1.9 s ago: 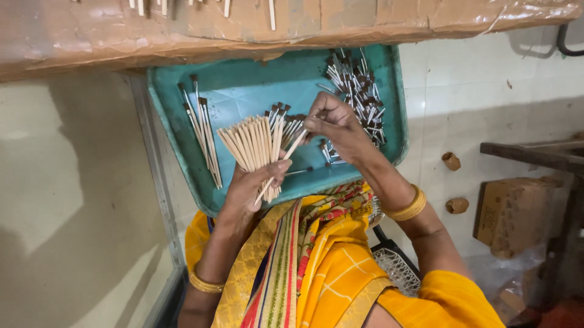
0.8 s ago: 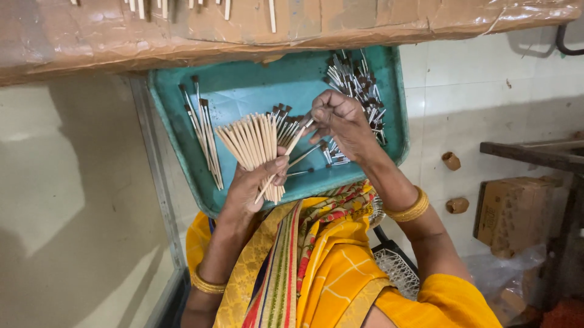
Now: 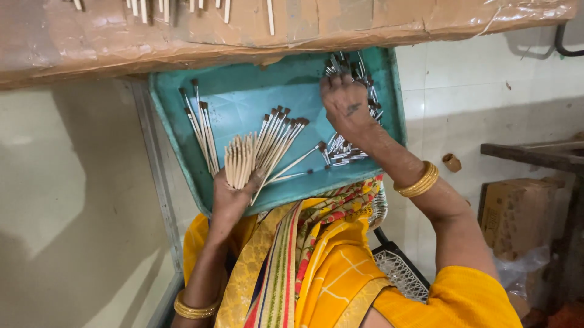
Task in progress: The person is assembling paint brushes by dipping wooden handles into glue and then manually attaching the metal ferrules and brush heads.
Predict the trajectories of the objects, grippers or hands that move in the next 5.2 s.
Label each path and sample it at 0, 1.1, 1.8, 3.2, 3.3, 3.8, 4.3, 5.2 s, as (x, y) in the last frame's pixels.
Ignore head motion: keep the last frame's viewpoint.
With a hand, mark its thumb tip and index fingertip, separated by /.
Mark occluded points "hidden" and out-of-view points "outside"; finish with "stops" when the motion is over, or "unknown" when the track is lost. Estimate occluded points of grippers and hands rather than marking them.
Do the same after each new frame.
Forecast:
bundle of wooden handles: (240, 159) (257, 150) (292, 189) (274, 166) (258, 158) (248, 146) (282, 168) (254, 147)
brush head with metal ferrule: hidden hidden hidden hidden hidden (312, 108) (309, 132) hidden
wooden handle: hidden hidden hidden hidden hidden (281, 145) (300, 144) hidden
left hand: (262, 172)/(258, 167) (285, 165)/(280, 154) (267, 198)/(279, 179) (273, 172)/(269, 156) (271, 169)/(266, 154) (275, 158)/(275, 149) (288, 171)/(285, 159) (279, 156)/(281, 147)
right hand: (335, 99)/(331, 86) (328, 104)/(327, 110) (332, 86)/(337, 82) (310, 108)/(312, 108) (314, 93)/(323, 81) (316, 99)/(315, 100) (313, 120)/(315, 125) (321, 97)/(322, 96)

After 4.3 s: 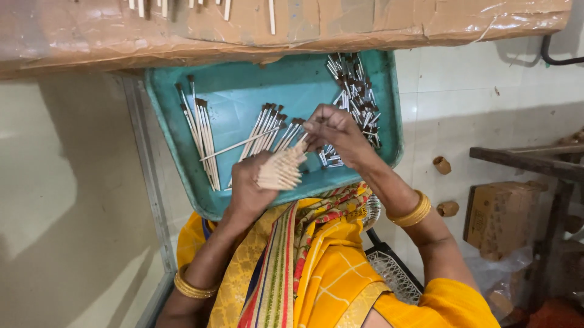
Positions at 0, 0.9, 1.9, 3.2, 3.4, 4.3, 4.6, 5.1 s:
bundle of wooden handles: (279, 170) (252, 148) (239, 155) (238, 156) (235, 156) (252, 152) (252, 148) (239, 139)
wooden handle: hidden hidden hidden hidden hidden (284, 159) (279, 163) (260, 151)
left hand: (286, 173)/(282, 161) (277, 158)/(279, 149) (261, 167)/(256, 159) (258, 166)/(257, 162) (256, 164)/(255, 159) (280, 161)/(278, 156) (276, 163)/(280, 153) (261, 144)/(267, 145)
right hand: (311, 123)/(313, 128) (320, 100)/(320, 99) (323, 82)/(323, 75) (340, 67)/(338, 52) (337, 65)/(335, 59) (316, 114)/(319, 117) (325, 122)/(328, 123) (287, 165)/(288, 161)

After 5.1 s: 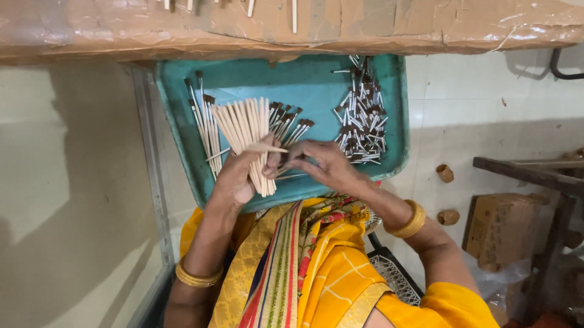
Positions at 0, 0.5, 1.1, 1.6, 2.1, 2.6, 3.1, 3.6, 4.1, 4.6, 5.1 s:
bundle of wooden handles: (247, 135) (251, 134) (261, 145) (288, 164) (235, 152) (252, 148) (258, 159) (242, 146) (266, 138) (251, 150) (253, 146)
brush head with metal ferrule: hidden hidden (320, 122) (305, 132) hidden hidden hidden hidden hidden hidden hidden
brush head with metal ferrule: hidden hidden hidden hidden (323, 77) (311, 121) hidden hidden hidden hidden hidden
wooden handle: (267, 148) (276, 152) (288, 164) hidden hidden hidden hidden hidden hidden hidden hidden
left hand: (269, 141)/(274, 143) (280, 140)/(277, 130) (287, 160)/(291, 149) (279, 169)/(282, 149) (260, 161)/(259, 156) (278, 158)/(281, 150) (263, 166)/(260, 151) (269, 153)/(262, 145) (289, 150)/(291, 143) (271, 158)/(266, 150) (278, 153)/(280, 144)
right hand: (292, 163)/(293, 160) (285, 180)/(285, 181) (331, 106)/(330, 110) (316, 117)/(316, 122) (330, 81)/(333, 73) (317, 108)/(318, 111) (335, 88)/(338, 84) (342, 71)/(337, 59) (322, 106)/(324, 109) (347, 80)/(346, 67) (320, 100)/(315, 100)

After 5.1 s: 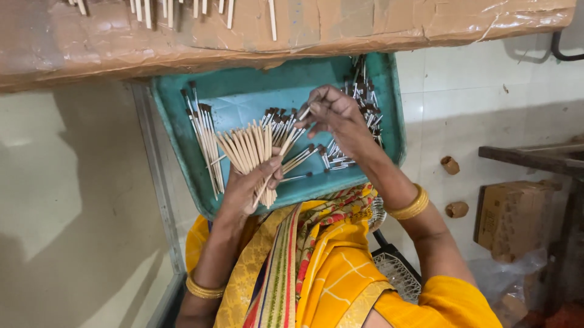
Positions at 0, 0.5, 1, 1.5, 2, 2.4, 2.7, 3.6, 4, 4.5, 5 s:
bundle of wooden handles: (250, 155) (279, 167) (231, 163) (249, 151) (253, 154) (256, 153) (257, 156) (252, 154) (240, 151) (251, 151) (250, 163)
brush head with metal ferrule: (305, 113) (302, 133) hidden hidden hidden hidden hidden hidden hidden hidden hidden
brush head with metal ferrule: hidden hidden hidden (308, 120) (311, 123) (317, 127) (308, 133) hidden hidden hidden hidden
brush head with metal ferrule: hidden hidden hidden hidden hidden hidden hidden hidden (316, 83) (306, 124) hidden
wooden handle: (276, 164) (293, 146) hidden hidden hidden hidden hidden hidden hidden hidden hidden
left hand: (276, 160)/(277, 150) (283, 172)/(285, 157) (254, 169)/(253, 166) (274, 158)/(277, 149) (280, 163)/(282, 153) (281, 167)/(285, 157) (287, 164)/(285, 153) (264, 161)/(256, 150) (261, 157)/(258, 154) (275, 160)/(279, 151) (262, 169)/(259, 158)
right hand: (314, 105)/(310, 105) (310, 119)/(310, 121) (337, 70)/(335, 57) (314, 108)/(313, 108) (320, 110)/(323, 114) (323, 114)/(325, 117) (315, 122)/(319, 122) (321, 82)/(320, 77) (314, 87)/(323, 85) (312, 113)/(311, 115) (296, 116)/(295, 105)

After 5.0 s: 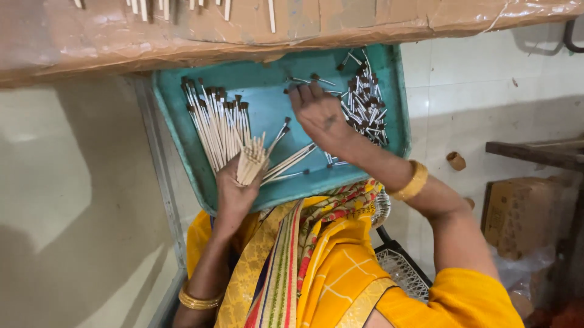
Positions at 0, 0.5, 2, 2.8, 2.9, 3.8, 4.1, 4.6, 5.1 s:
bundle of wooden handles: (251, 161) (242, 157) (248, 153) (239, 160) (240, 156) (267, 172) (238, 162) (246, 151) (285, 178)
brush head with metal ferrule: (289, 92) (296, 119) hidden hidden hidden hidden hidden hidden hidden
brush head with metal ferrule: hidden hidden hidden hidden (314, 85) (301, 138) hidden hidden hidden
brush head with metal ferrule: hidden hidden hidden hidden hidden hidden hidden (304, 121) (299, 138)
left hand: (263, 167)/(260, 157) (266, 163)/(270, 153) (272, 162)/(277, 154) (257, 169)/(257, 161) (260, 164)/(262, 159) (268, 176)/(267, 166) (255, 168)/(253, 165) (271, 157)/(277, 148) (288, 171)/(287, 160)
right hand: (297, 115)/(296, 103) (301, 110)/(300, 110) (308, 112)/(308, 115) (324, 87)/(323, 77) (309, 92)/(311, 86) (310, 127)/(309, 126) (333, 97)/(327, 81) (314, 108)/(313, 111) (307, 122)/(308, 127)

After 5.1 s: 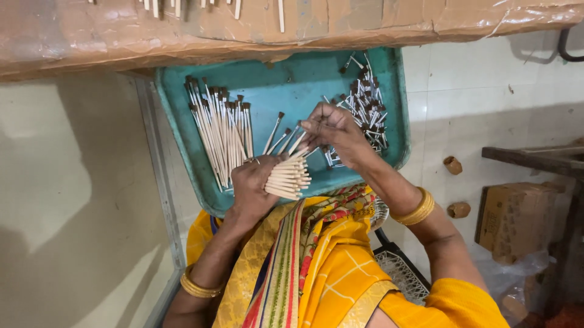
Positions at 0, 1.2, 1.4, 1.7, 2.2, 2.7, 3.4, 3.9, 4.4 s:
bundle of wooden handles: (287, 178) (249, 151) (251, 152) (270, 165) (244, 149) (252, 150) (252, 156) (253, 146) (269, 162)
brush head with metal ferrule: hidden hidden hidden hidden (318, 83) (306, 122) hidden hidden hidden
brush head with metal ferrule: hidden hidden hidden hidden hidden hidden hidden (314, 114) (302, 133)
left hand: (289, 170)/(289, 159) (278, 161)/(282, 149) (283, 163)/(285, 154) (277, 170)/(277, 161) (266, 157)/(266, 153) (280, 163)/(275, 156) (253, 166)/(247, 150) (279, 156)/(283, 145) (285, 163)/(282, 154)
right hand: (308, 122)/(310, 127) (318, 110)/(319, 115) (314, 116)/(317, 121) (328, 102)/(322, 97) (316, 87)/(316, 86) (312, 110)/(313, 112) (330, 102)/(328, 94) (320, 103)/(319, 104) (308, 120)/(309, 123)

